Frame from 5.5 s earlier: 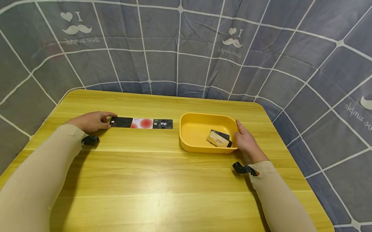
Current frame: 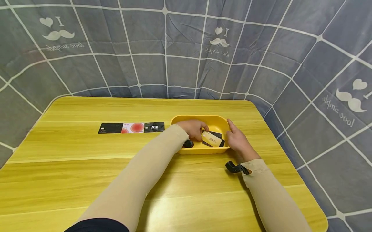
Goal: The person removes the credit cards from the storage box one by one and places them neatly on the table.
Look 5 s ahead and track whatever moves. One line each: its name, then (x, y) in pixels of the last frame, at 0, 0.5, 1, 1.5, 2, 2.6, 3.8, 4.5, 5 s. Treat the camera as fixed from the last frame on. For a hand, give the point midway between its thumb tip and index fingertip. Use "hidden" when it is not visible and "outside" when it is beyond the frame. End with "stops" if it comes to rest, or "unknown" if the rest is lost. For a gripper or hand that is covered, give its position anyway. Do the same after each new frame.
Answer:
gold card: (212, 139) (212, 138) (212, 138) (212, 137) (212, 135) (212, 134) (205, 123) (172, 119) (157, 122)
left hand: (203, 137) (204, 135) (204, 134) (204, 133) (205, 131) (205, 130) (195, 120) (162, 117) (147, 121)

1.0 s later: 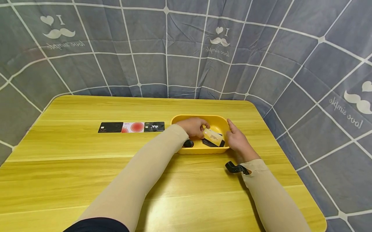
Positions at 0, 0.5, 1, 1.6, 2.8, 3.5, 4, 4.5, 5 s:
gold card: (213, 137) (213, 135) (213, 134) (213, 132) (206, 121) (174, 117) (159, 120) (156, 126) (156, 132)
left hand: (205, 133) (205, 132) (206, 130) (206, 129) (196, 119) (164, 116) (149, 120) (146, 128) (147, 134)

